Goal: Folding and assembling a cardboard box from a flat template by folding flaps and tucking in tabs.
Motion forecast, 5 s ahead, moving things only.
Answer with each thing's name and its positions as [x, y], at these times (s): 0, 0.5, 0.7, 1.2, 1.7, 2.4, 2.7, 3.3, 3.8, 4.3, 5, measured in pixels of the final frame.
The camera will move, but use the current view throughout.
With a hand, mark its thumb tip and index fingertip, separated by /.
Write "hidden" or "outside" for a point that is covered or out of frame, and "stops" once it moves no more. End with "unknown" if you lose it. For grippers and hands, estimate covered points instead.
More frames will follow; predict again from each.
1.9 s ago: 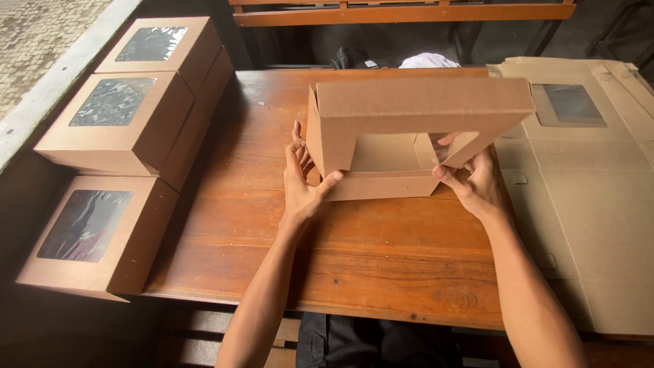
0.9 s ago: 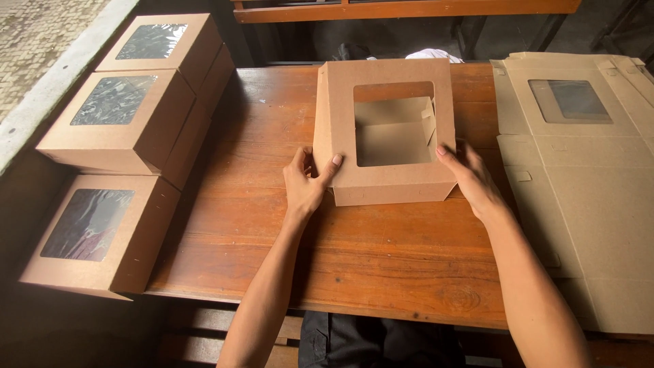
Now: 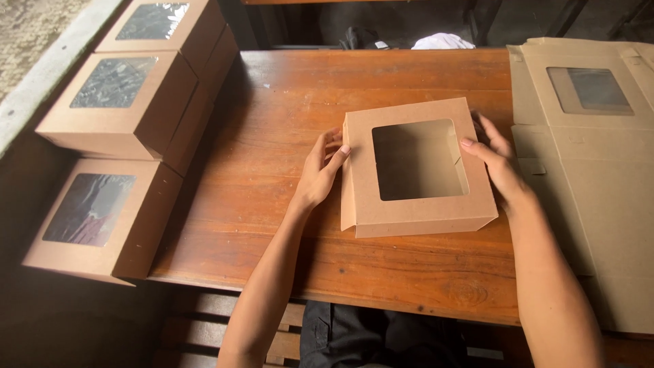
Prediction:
brown cardboard box with clear window: [417, 167] [421, 186] [420, 189] [430, 205] [412, 184] [414, 195] [416, 199] [429, 200] [430, 201] [427, 199] [429, 180]
left hand: [348, 147]/[338, 129] [345, 167]/[336, 117] [328, 162]/[319, 120] [329, 157]/[342, 146] [309, 143]/[337, 121] [341, 168]/[328, 123] [341, 173]/[331, 126] [342, 174]/[332, 130] [345, 176]/[335, 131] [343, 169]/[336, 127] [318, 135]/[318, 127]
right hand: [457, 145]/[466, 113] [473, 144]/[459, 136] [484, 142]/[482, 155] [493, 156]/[492, 147] [479, 135]/[475, 144] [465, 137]/[453, 139] [462, 141]/[449, 143] [468, 177]/[456, 177] [469, 183]/[455, 182] [472, 187]/[456, 187] [481, 192]/[463, 191]

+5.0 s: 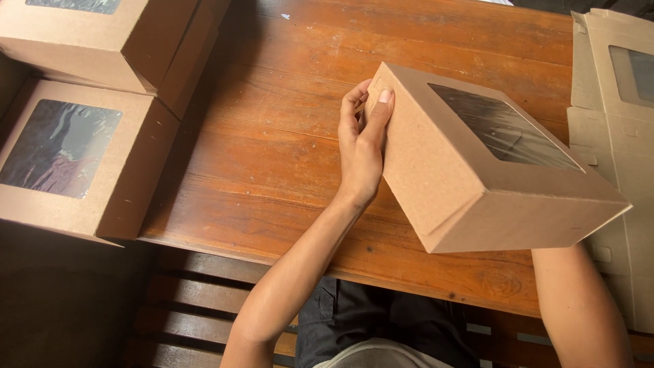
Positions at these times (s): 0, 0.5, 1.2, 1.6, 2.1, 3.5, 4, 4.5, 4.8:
brown cardboard box with clear window: [485, 164] [504, 196] [466, 109] [514, 94] [453, 51] [135, 208] [44, 186] [20, 180] outside
left hand: [391, 94]/[376, 81] [439, 140]/[400, 104] [343, 99]/[344, 101] [457, 150]/[411, 60] [411, 100]/[390, 100] [326, 68]/[373, 84] [333, 74]/[376, 85] stops
right hand: [521, 180]/[499, 176] [524, 177]/[499, 173] [545, 127]/[507, 125] [583, 118]/[535, 115] [493, 144]/[534, 94] [265, 277]/[262, 307] [148, 216]/[161, 225] [112, 309]/[82, 290] [115, 297]/[87, 270]

